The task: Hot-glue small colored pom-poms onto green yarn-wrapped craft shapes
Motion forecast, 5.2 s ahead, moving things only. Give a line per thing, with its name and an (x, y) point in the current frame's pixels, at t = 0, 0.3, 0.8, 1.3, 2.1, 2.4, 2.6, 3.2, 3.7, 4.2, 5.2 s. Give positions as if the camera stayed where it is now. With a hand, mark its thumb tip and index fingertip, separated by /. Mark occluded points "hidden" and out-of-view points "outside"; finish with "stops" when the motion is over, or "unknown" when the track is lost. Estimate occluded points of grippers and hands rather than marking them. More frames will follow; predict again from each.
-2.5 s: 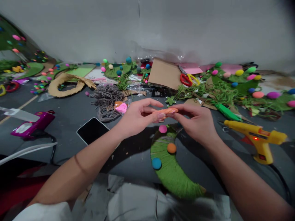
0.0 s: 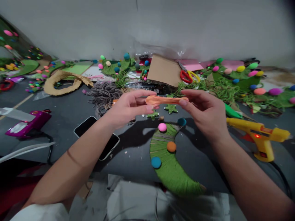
lump of orange modeling clay: (166, 100) (166, 116) (165, 103) (161, 113) (158, 114) (166, 103) (165, 109) (168, 104) (164, 109) (162, 113) (167, 104)
left hand: (156, 110)/(158, 96) (168, 128)/(170, 102) (157, 106)/(154, 96) (166, 115)/(161, 98) (164, 116)/(161, 94) (157, 101)/(155, 92) (159, 100)/(162, 94) (160, 113)/(158, 94) (160, 109)/(157, 95) (166, 116)/(162, 99) (163, 116)/(158, 94)
right hand: (179, 102)/(179, 96) (161, 123)/(161, 100) (177, 104)/(178, 98) (163, 118)/(159, 107) (162, 120)/(156, 114) (181, 103)/(181, 95) (169, 113)/(170, 96) (177, 106)/(179, 91) (175, 109)/(174, 106) (165, 118)/(160, 111) (177, 106)/(181, 91)

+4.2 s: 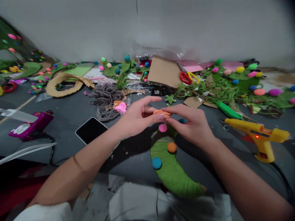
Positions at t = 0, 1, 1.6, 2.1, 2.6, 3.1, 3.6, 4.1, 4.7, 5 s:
lump of orange modeling clay: (162, 114) (167, 105) (169, 101) (167, 107) (164, 110) (162, 111) (160, 111) (167, 107) (167, 108) (165, 110)
left hand: (165, 117)/(162, 100) (163, 117)/(158, 95) (159, 106)/(156, 95) (160, 109)/(157, 99) (163, 111)/(159, 104) (164, 113)/(160, 103) (168, 119)/(163, 100) (165, 121)/(164, 97) (167, 125)/(166, 96) (166, 117)/(162, 104)
right hand: (165, 119)/(160, 112) (177, 107)/(180, 92) (181, 102)/(183, 94) (178, 105)/(178, 101) (173, 109)/(171, 107) (164, 114)/(162, 108) (162, 118)/(160, 106) (173, 109)/(176, 91) (171, 111)/(173, 94) (170, 111)/(169, 108)

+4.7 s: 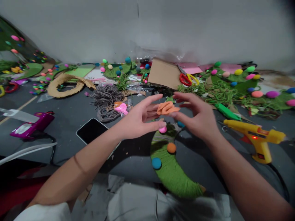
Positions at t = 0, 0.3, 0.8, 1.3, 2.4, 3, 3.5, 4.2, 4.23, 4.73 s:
lump of orange modeling clay: (167, 109) (165, 111) (162, 115) (164, 114) (162, 115) (178, 104) (169, 112) (184, 105) (186, 104) (182, 118)
left hand: (168, 126)/(166, 97) (166, 118)/(162, 105) (165, 122)/(163, 101) (169, 128)/(166, 99) (163, 106)/(163, 104) (136, 82)/(168, 98) (142, 89)/(169, 97) (151, 92)/(170, 109) (151, 92)/(168, 107) (162, 108)/(163, 113)
right hand: (171, 112)/(173, 96) (170, 112)/(169, 109) (163, 119)/(159, 114) (163, 121)/(161, 104) (162, 128)/(160, 108) (176, 107)/(174, 96) (167, 119)/(162, 98) (182, 105)/(176, 95) (182, 104)/(177, 96) (176, 105)/(175, 107)

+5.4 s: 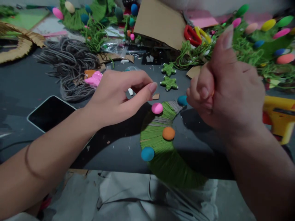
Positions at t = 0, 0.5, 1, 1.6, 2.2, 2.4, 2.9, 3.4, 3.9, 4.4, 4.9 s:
lump of orange modeling clay: (212, 95) hidden hidden (237, 74) (211, 76) (224, 97) (164, 61) (158, 72) (178, 76) (173, 81) (163, 55)
left hand: (153, 88)/(153, 96) (153, 87)/(151, 97) (154, 89)/(152, 99) (154, 90)/(153, 100) (154, 91)/(152, 99) (154, 92)/(152, 100) (166, 92)/(159, 43) (158, 81)/(163, 66) (171, 118)/(183, 70) (160, 102)/(193, 82) unknown
right hand: (222, 16)/(208, 94) (210, 35)/(218, 100) (235, 13)/(215, 96) outside/(237, 91) unknown

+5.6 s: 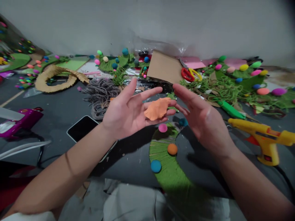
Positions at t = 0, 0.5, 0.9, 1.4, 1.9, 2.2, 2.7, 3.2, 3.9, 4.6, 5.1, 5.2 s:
lump of orange modeling clay: (157, 109) (161, 113) (154, 113) (161, 115) (163, 107) (162, 113) (169, 98) (162, 106) (166, 104) (160, 112) (160, 113) (161, 109)
left hand: (139, 78)/(170, 88) (134, 77)/(172, 96) (147, 85)/(170, 103) (164, 108)/(168, 91) (158, 95)/(166, 96) (165, 110)/(164, 107) (159, 110)/(161, 92) (164, 108)/(164, 105) (165, 113)/(163, 106) (167, 110)/(167, 105) (155, 89)/(165, 102) (158, 92)/(164, 101)
right hand: (202, 106)/(176, 86) (162, 135)/(162, 97) (155, 143)/(155, 98) (155, 133)/(157, 90) (161, 114)/(160, 89) (163, 119)/(154, 102) (176, 101)/(177, 92) (175, 104)/(170, 100) (177, 99)/(177, 98) (168, 118)/(159, 106) (157, 123)/(149, 98) (159, 120)/(152, 97)

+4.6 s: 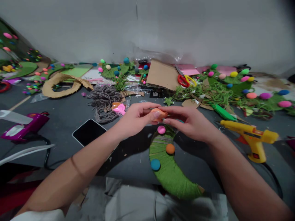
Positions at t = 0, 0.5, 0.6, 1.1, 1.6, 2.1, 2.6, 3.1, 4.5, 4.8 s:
lump of orange modeling clay: (158, 115) (158, 116) (159, 112) (160, 114) (157, 113) (155, 112) (162, 106) (161, 105) (163, 107) (158, 109)
left hand: (164, 114)/(165, 109) (154, 95)/(163, 106) (156, 98)/(162, 106) (160, 111)/(164, 109) (162, 114)/(161, 110) (161, 113)/(159, 112) (157, 107)/(156, 102) (157, 106)/(157, 102) (160, 114)/(160, 105) (161, 116)/(161, 106)
right hand: (165, 120)/(157, 110) (155, 124)/(149, 103) (158, 122)/(151, 102) (164, 121)/(157, 107) (163, 122)/(159, 104) (166, 115)/(162, 112) (180, 100)/(180, 94) (181, 98)/(177, 95) (169, 112)/(175, 107) (166, 113)/(165, 111)

